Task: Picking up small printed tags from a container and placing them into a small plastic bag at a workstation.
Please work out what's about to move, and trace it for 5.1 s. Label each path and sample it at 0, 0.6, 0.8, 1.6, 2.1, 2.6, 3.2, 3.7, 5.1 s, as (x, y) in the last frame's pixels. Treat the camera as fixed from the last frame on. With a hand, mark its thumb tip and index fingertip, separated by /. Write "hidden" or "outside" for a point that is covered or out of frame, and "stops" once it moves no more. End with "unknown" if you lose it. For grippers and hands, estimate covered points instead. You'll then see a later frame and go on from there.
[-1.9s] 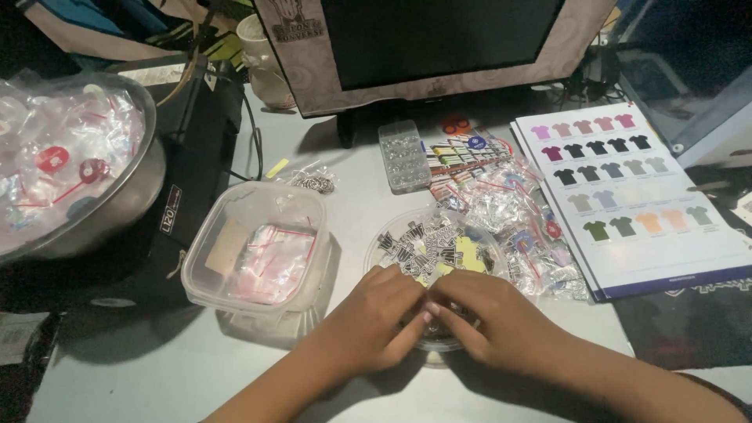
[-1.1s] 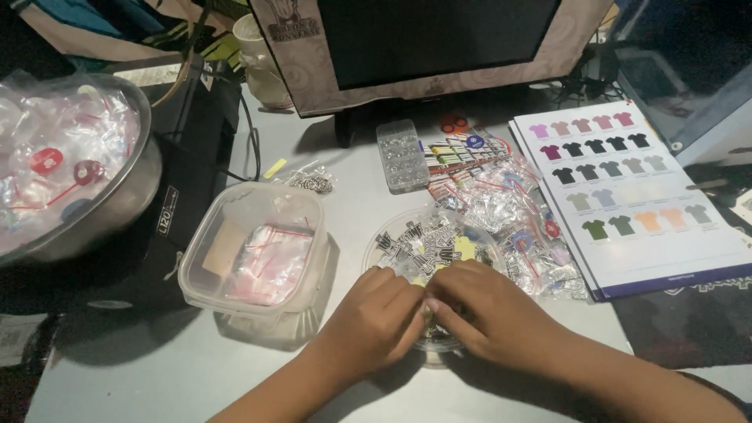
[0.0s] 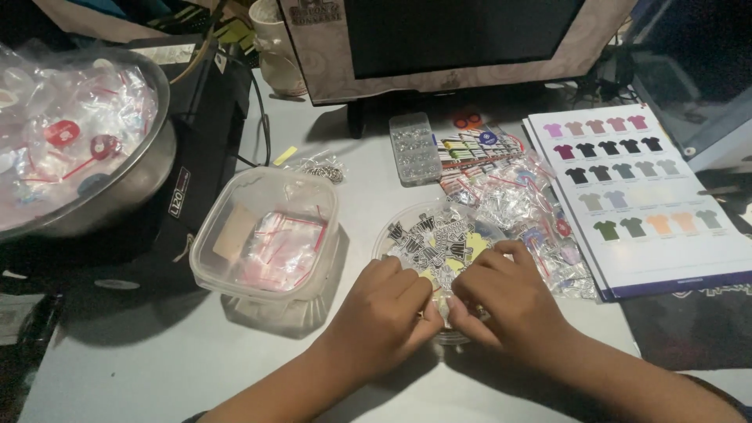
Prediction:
small clear zip bag with red seal: (442, 301) (444, 289) (443, 292) (434, 276) (431, 259) (431, 256) (429, 272) (428, 277) (429, 267)
left hand: (431, 297)/(414, 310) (438, 290)/(422, 300) (425, 291)/(414, 308) (446, 293)/(432, 260) (428, 271)/(429, 253) (409, 249)/(420, 269) (441, 284)/(430, 247) (441, 282)/(430, 255) (443, 283)/(438, 244)
right hand: (451, 295)/(467, 306) (455, 290)/(467, 289) (455, 290)/(463, 288) (457, 274)/(463, 267) (458, 272)/(448, 259) (462, 258)/(450, 263) (448, 285)/(437, 272) (454, 274)/(435, 266) (462, 260)/(460, 251)

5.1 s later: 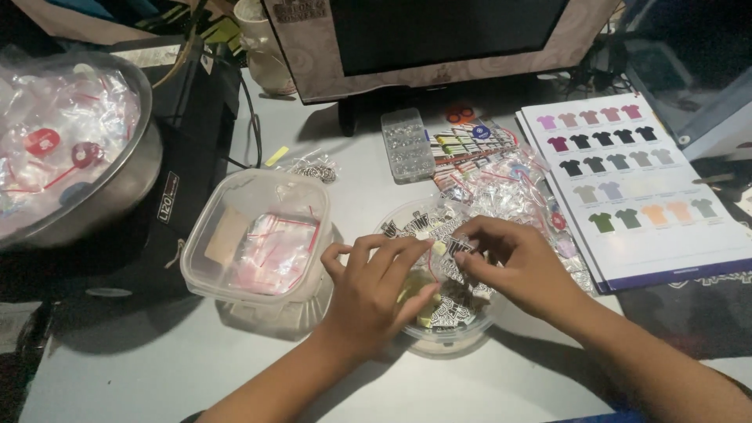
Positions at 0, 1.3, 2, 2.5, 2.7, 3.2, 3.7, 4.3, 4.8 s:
small clear zip bag with red seal: (421, 268) (435, 286) (422, 262) (423, 263) (423, 262) (419, 261) (418, 258) (438, 279) (447, 285)
black-and-white printed tag: (459, 248) (445, 280) hidden hidden hidden hidden hidden hidden hidden
black-and-white printed tag: hidden hidden hidden hidden hidden (458, 294) (455, 219) (459, 257) (454, 280)
left hand: (435, 283)/(429, 245) (453, 294)/(439, 260) (436, 279)/(424, 238) (437, 282)/(425, 243) (436, 282)/(425, 242) (436, 281)/(421, 241) (434, 282)/(420, 241) (452, 294)/(445, 250) (463, 293)/(451, 266)
right hand: (454, 260)/(453, 251) (447, 281)/(443, 273) (452, 284)/(455, 261) (448, 295)/(465, 278) (448, 295)/(466, 280) (461, 303)/(470, 289) (467, 239)/(453, 192) (448, 278)/(442, 266) (450, 282)/(466, 277)

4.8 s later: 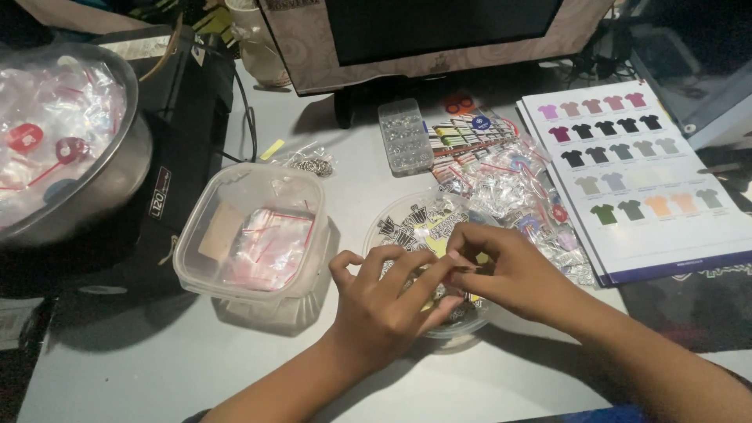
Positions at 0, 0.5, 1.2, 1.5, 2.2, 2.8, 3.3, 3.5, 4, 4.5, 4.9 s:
small clear zip bag with red seal: (444, 280) (442, 280) (438, 274) (436, 271) (432, 264) (438, 255) (440, 253) (439, 253) (439, 254) (441, 254) (438, 247)
black-and-white printed tag: (452, 274) (447, 280) (439, 276) (436, 273) (429, 265) (435, 253) (435, 252) (434, 252) (434, 253) (433, 254) (430, 245)
left hand: (461, 288)/(448, 261) (463, 294)/(450, 247) (428, 275)/(428, 252) (421, 270)/(417, 251) (428, 277)/(418, 238) (419, 265)/(413, 240) (425, 267)/(418, 236) (422, 270)/(413, 238) (428, 282)/(415, 240) (421, 274)/(414, 247) (415, 266)/(407, 260)
right hand: (448, 277)/(464, 272) (444, 279)/(437, 275) (445, 283)/(445, 277) (452, 275)/(438, 269) (452, 261)/(458, 262) (457, 260)/(459, 265) (456, 269)/(463, 272) (460, 268)/(455, 263) (458, 265)/(462, 264) (459, 265)/(454, 256) (464, 253)/(458, 247)

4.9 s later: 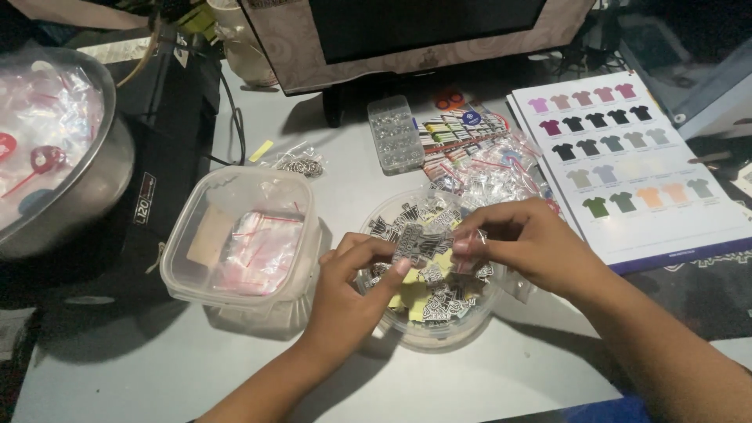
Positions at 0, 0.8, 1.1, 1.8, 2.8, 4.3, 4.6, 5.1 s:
small clear zip bag with red seal: (430, 246) (421, 230) (415, 236) (409, 253) (403, 254) (419, 262) (427, 270) (426, 270)
black-and-white printed tag: (422, 244) (409, 229) (405, 233) hidden hidden hidden hidden hidden
left hand: (407, 266)/(399, 260) (393, 251)/(390, 246) (409, 265)/(383, 211) (425, 275)/(403, 236) (422, 273)/(399, 238) (434, 280)/(416, 241) (435, 278)/(424, 252) (428, 272)/(425, 247)
right hand: (455, 252)/(450, 246) (457, 231)/(451, 225) (448, 240)/(446, 232) (441, 256)/(435, 237) (460, 236)/(453, 242) (439, 274)/(438, 222) (438, 273)/(438, 229) (442, 280)/(430, 229)

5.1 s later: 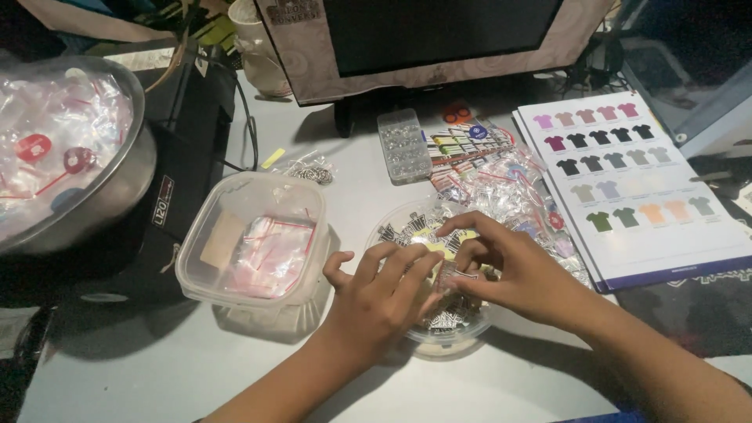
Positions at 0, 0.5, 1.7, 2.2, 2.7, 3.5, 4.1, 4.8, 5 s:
small clear zip bag with red seal: (434, 277) (435, 278) (431, 283) (437, 271) (430, 285) (426, 264) (425, 261) (430, 261) (433, 258)
left hand: (435, 280)/(434, 255) (439, 282)/(434, 258) (452, 304)/(427, 251) (426, 280)/(426, 271) (432, 283)/(426, 286) (414, 273)/(413, 240) (412, 272)/(404, 236) (410, 263)/(415, 240) (419, 275)/(413, 252)
right hand: (449, 288)/(438, 238) (445, 273)/(442, 270) (442, 280)/(456, 277) (446, 269)/(459, 268) (444, 288)/(453, 282) (452, 268)/(458, 264) (452, 265)/(450, 261) (455, 265)/(462, 264) (454, 257)/(459, 255)

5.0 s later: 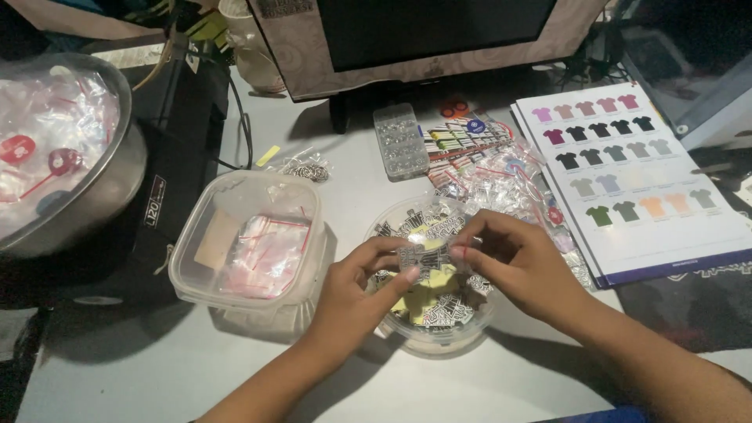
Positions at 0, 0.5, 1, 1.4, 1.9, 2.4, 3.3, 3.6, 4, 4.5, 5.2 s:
small clear zip bag with red seal: (430, 255) (421, 246) (442, 241) (520, 200) hidden hidden hidden (527, 208) stops
small clear zip bag with red seal: hidden hidden hidden hidden hidden hidden (349, 238) (424, 275) (428, 279) (433, 293) (437, 303)
left hand: (416, 273)/(410, 249) (403, 262)/(396, 245) (406, 267)/(402, 252) (390, 272)/(399, 256) (277, 221)/(274, 214) (260, 261)/(264, 262) (349, 245)/(348, 231) (427, 278)/(423, 261) (443, 297)/(417, 282) (439, 301)/(432, 300) (435, 304)/(419, 312)
right hand: (452, 254)/(457, 252) (467, 247)/(461, 218) (473, 235)/(466, 222) (518, 190)/(510, 185) (498, 189)/(494, 170) (495, 199)/(489, 196) (474, 235)/(479, 212) (442, 275)/(435, 272) (438, 272)/(447, 274) (436, 292)/(444, 296) (435, 308)/(456, 310)

